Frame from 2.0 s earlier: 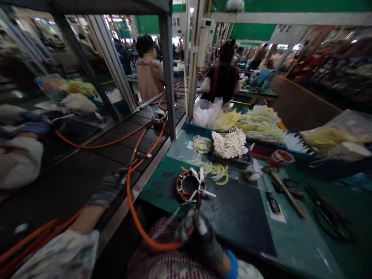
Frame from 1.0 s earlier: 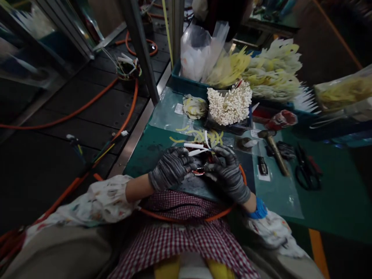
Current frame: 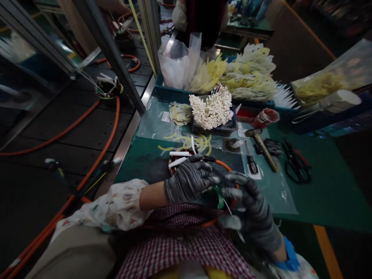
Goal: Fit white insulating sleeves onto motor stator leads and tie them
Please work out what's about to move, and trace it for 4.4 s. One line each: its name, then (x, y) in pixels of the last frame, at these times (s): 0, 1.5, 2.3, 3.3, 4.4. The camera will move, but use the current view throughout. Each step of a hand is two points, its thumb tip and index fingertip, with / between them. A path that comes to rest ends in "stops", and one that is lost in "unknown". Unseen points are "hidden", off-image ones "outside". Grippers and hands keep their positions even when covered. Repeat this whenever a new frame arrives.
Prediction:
right hand: (218, 207)/(220, 189) (202, 157)/(205, 156) (215, 185)/(209, 176) (204, 190)/(201, 185) unknown

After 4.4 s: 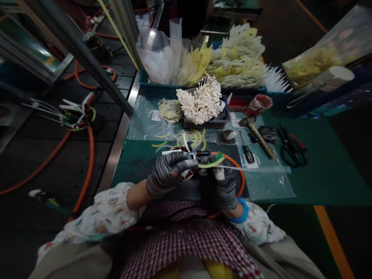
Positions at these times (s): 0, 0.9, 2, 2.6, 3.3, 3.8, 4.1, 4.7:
copper-wound motor stator with orange cable: (187, 163) (179, 164) (177, 170) (177, 172) (175, 172) stops
curved yellow insulating strip: (210, 164) (204, 169) (175, 158) (173, 160) (182, 159) stops
left hand: (191, 165)/(197, 164) (176, 162)/(174, 143) (174, 179)/(167, 161) (174, 190)/(165, 162) (167, 193)/(159, 165) (172, 194)/(161, 167) (172, 197)/(160, 169) (174, 194)/(164, 169)

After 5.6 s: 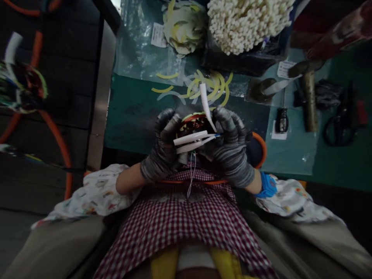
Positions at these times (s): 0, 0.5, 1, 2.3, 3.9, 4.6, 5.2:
copper-wound motor stator with orange cable: (195, 132) (195, 134) (203, 129) (211, 129) (210, 131) (194, 116) (193, 115)
left hand: (191, 165)/(180, 118) (186, 167)/(188, 119) (200, 148)/(197, 111) (202, 145)/(209, 112) (206, 140)/(210, 113) (194, 127)/(198, 122) (182, 129)/(192, 128)
right hand: (198, 141)/(216, 110) (195, 156)/(213, 115) (211, 142)/(223, 115) (218, 146)/(221, 132) unknown

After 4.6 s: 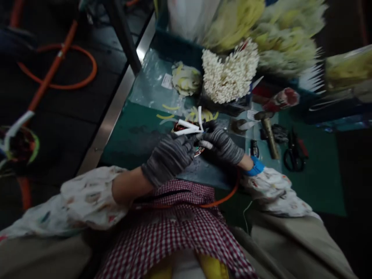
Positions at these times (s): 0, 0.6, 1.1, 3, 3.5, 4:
copper-wound motor stator with orange cable: (191, 139) (190, 139) (189, 140) (188, 140) (185, 141) (174, 144)
left hand: (190, 148)/(193, 145) (179, 149)/(188, 150) (190, 156)/(190, 151) (193, 154)/(196, 149) (189, 155)/(193, 149) (172, 151)/(177, 148)
right hand: (200, 143)/(191, 142) (233, 96)/(241, 93) unknown

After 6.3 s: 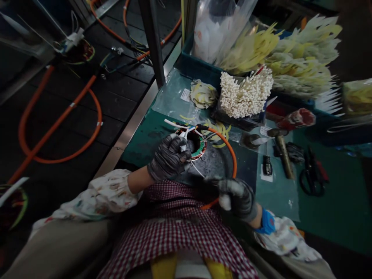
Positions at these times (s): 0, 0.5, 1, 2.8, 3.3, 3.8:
small white glue bottle: (260, 141) (260, 141) (260, 141) (260, 141) (257, 142) (231, 163)
left hand: (188, 160)/(185, 155) (189, 163)/(188, 154) (189, 160)/(186, 154) (186, 162)/(181, 158) (195, 138)/(193, 129) (195, 138)/(195, 127)
right hand: (213, 184)/(205, 193) (202, 182)/(198, 180) (187, 145)/(192, 148) (224, 131)/(222, 131) (252, 138)/(255, 137) (230, 167)/(232, 160)

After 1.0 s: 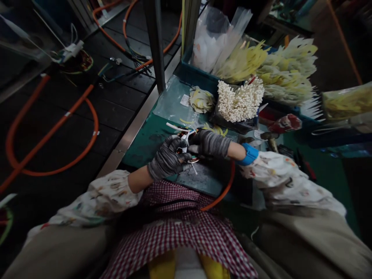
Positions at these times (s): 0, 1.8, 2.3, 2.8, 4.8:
small white glue bottle: (255, 143) (255, 143) (252, 144) (230, 164) (231, 167)
left hand: (190, 162)/(187, 156) (187, 164)/(183, 159) (196, 140)/(193, 132) (196, 140)/(195, 130) unknown
right hand: (187, 148)/(193, 150) (224, 133)/(222, 134) (248, 141)/(250, 140) (229, 167)/(231, 160) (224, 167)/(227, 168)

